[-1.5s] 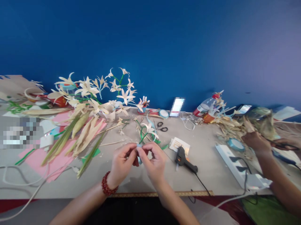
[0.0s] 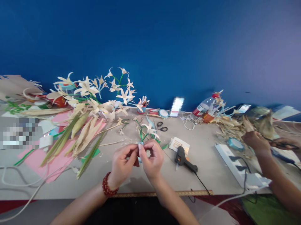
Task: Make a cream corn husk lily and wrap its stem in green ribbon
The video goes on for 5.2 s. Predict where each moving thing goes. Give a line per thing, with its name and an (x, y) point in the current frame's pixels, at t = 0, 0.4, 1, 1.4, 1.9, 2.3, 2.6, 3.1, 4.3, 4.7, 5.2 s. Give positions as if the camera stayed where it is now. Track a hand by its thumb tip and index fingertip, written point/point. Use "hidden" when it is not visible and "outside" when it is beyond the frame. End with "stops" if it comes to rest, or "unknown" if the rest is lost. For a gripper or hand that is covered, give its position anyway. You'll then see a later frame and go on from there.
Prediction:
cream corn husk lily on wire stem: (145, 137) (145, 137) (145, 137) (146, 137) (147, 138) (147, 138) (148, 139) (149, 140) (151, 141) stops
light blue tape strip: (141, 151) (140, 152) (141, 151) (139, 153) (141, 149) (141, 149) (141, 150) (141, 153) (143, 155) stops
left hand: (137, 150)/(141, 150) (137, 151)/(141, 150) (136, 152)/(140, 149) (135, 153)/(140, 149) (136, 154)/(140, 149) (136, 154)/(141, 149) (137, 154)/(141, 151) (137, 155)/(141, 152) (138, 157)/(141, 157) (139, 156)/(142, 156) (138, 150)/(141, 149)

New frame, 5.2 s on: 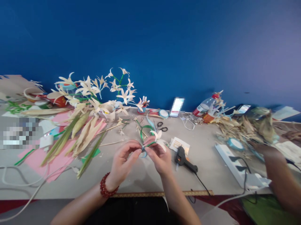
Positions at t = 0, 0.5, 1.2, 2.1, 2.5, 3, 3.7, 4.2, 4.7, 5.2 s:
cream corn husk lily on wire stem: (152, 141) (151, 141) (151, 141) (146, 139) (145, 139) (145, 139) (143, 138) (143, 136) (145, 136) (146, 134)
light blue tape strip: (144, 154) (141, 157) stops

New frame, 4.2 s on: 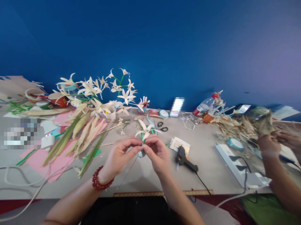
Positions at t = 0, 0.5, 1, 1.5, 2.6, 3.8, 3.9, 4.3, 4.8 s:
cream corn husk lily on wire stem: (144, 136) (146, 136) (147, 134) (142, 119) (131, 136) (128, 139) (127, 139) (127, 141) (127, 143)
light blue tape strip: (141, 154) (141, 153) (141, 155) (142, 137) hidden hidden hidden hidden hidden
left hand: (140, 147)/(142, 146) (143, 149)/(144, 148) (145, 149)/(144, 150) (141, 133)/(139, 131) (141, 146)/(142, 146) (137, 150)/(138, 151) stops
right hand: (145, 146)/(146, 145) (145, 147)/(147, 145) (145, 148)/(149, 148) (142, 140)/(145, 140) (146, 150)/(145, 150) (141, 154)/(142, 154) (142, 154)/(143, 154) (144, 150)/(145, 153) (142, 149)/(145, 149)

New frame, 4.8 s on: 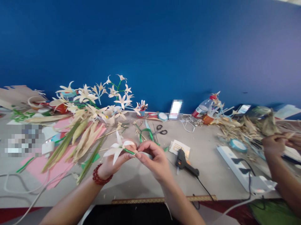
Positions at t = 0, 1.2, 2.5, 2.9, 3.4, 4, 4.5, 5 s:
cream corn husk lily on wire stem: (123, 148) (127, 143) (128, 143) (127, 139) (130, 137) (130, 136) (131, 139) (131, 138)
left hand: (132, 154)/(135, 155) (135, 151)/(135, 153) (134, 151)/(136, 153) (134, 150)/(133, 151) (135, 151)/(134, 153) (134, 149)/(133, 149) (134, 153)/(135, 154) (133, 151)/(133, 151)

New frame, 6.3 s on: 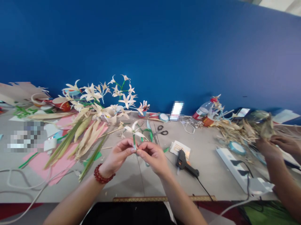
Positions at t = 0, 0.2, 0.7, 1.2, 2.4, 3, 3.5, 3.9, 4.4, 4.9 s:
cream corn husk lily on wire stem: (134, 136) (131, 136) (126, 134) (133, 132) (121, 139) (130, 139) (137, 129) (141, 128) (139, 132) (138, 136)
cream corn husk lily with short green stem: hidden hidden hidden hidden hidden (159, 114) (157, 120) (199, 112) (169, 130) (157, 133)
curled green ribbon: (148, 134) (148, 134) (148, 134) (148, 134) (148, 134) (152, 136) (149, 141) (150, 156) stops
light blue tape strip: (146, 162) (142, 160) (135, 156) (139, 152) (134, 154) (141, 156) (144, 147) (148, 146) (146, 151) (144, 155)
left hand: (135, 149)/(134, 149) (134, 148)/(133, 149) (131, 146)/(131, 147) (134, 144)/(134, 143) (127, 152)/(127, 151) (135, 152)/(135, 152) (142, 141)/(141, 140) (145, 139)/(143, 140) (142, 145)/(142, 145) (141, 149)/(140, 149)
right hand: (137, 151)/(139, 154) (137, 151)/(138, 154) (139, 154)/(138, 156) (138, 138)/(136, 136) (140, 121)/(141, 120) (156, 118)/(158, 119) (155, 123)/(157, 127) (188, 113)/(188, 114) (164, 138)/(163, 138) (153, 141)/(155, 140)

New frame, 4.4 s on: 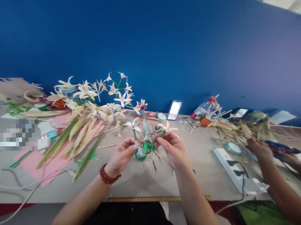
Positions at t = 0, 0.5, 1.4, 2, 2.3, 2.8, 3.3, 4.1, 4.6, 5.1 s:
cream corn husk lily with short green stem: (165, 131) (153, 134) (146, 137) (144, 135) (144, 135) stops
light blue tape strip: (141, 152) (139, 156) stops
black hot glue gun: (184, 166) (184, 166) (184, 166) (184, 166) (184, 166) (184, 166) (184, 166) (184, 166) (181, 162) (192, 155)
left hand: (137, 145)/(137, 145) (136, 150)/(135, 150) (136, 150)/(134, 149) stops
right hand: (159, 139)/(159, 138) (148, 141)/(150, 141) (142, 145)/(146, 145) (141, 143)/(145, 144) (141, 144)/(144, 144) (140, 143)/(144, 144) (139, 143)/(143, 143) (169, 156)/(168, 155) (186, 171)/(183, 160) (191, 162)/(189, 157)

